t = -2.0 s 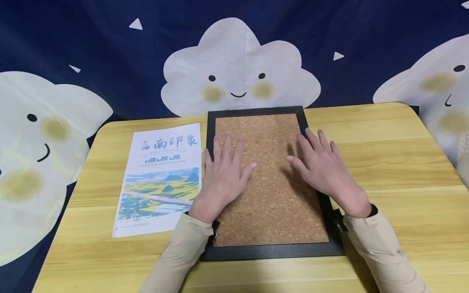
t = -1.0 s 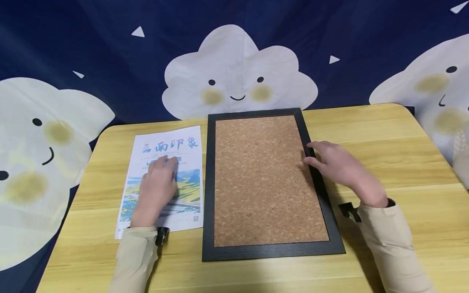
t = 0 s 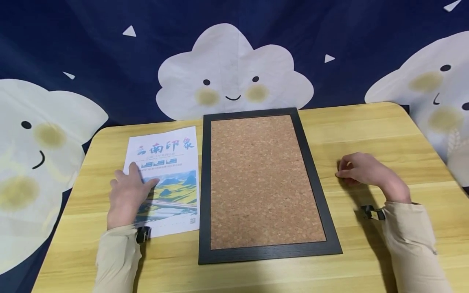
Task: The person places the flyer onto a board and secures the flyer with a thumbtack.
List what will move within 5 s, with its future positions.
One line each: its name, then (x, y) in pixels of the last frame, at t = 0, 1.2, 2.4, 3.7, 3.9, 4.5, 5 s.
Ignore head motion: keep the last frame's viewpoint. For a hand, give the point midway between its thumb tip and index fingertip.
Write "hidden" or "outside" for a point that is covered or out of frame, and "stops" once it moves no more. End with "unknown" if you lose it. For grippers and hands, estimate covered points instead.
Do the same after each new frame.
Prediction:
printed landscape flyer: (159, 178) (163, 181) (167, 176) (164, 178) (165, 173) (179, 148) (180, 135)
small thumbtack: (338, 177) (328, 174) (331, 156) (327, 155) (327, 155) (323, 155) (323, 154)
left hand: (142, 175) (137, 175) (131, 155) (127, 160) (126, 156) (141, 128) (127, 123)
right hand: (339, 176) (329, 174) (339, 159) (329, 158) (328, 156) stops

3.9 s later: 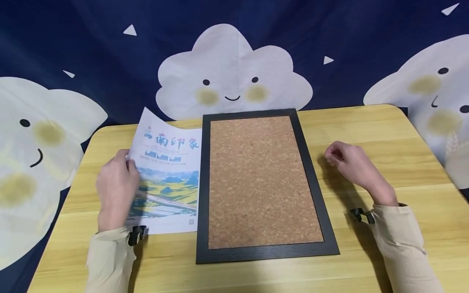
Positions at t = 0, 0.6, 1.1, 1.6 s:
printed landscape flyer: (164, 173) (178, 147) (180, 133) (209, 127)
left hand: (126, 155) (140, 127) (127, 121) (140, 120)

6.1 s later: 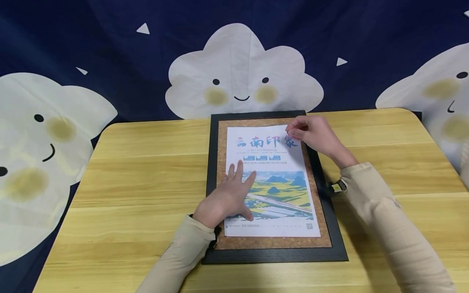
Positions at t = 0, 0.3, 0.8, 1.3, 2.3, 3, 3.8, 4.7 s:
small thumbtack: (287, 132) (282, 129) (278, 128) (276, 129) (271, 128) stops
right hand: (289, 131) (283, 128) (278, 128) (277, 129) (271, 128) stops

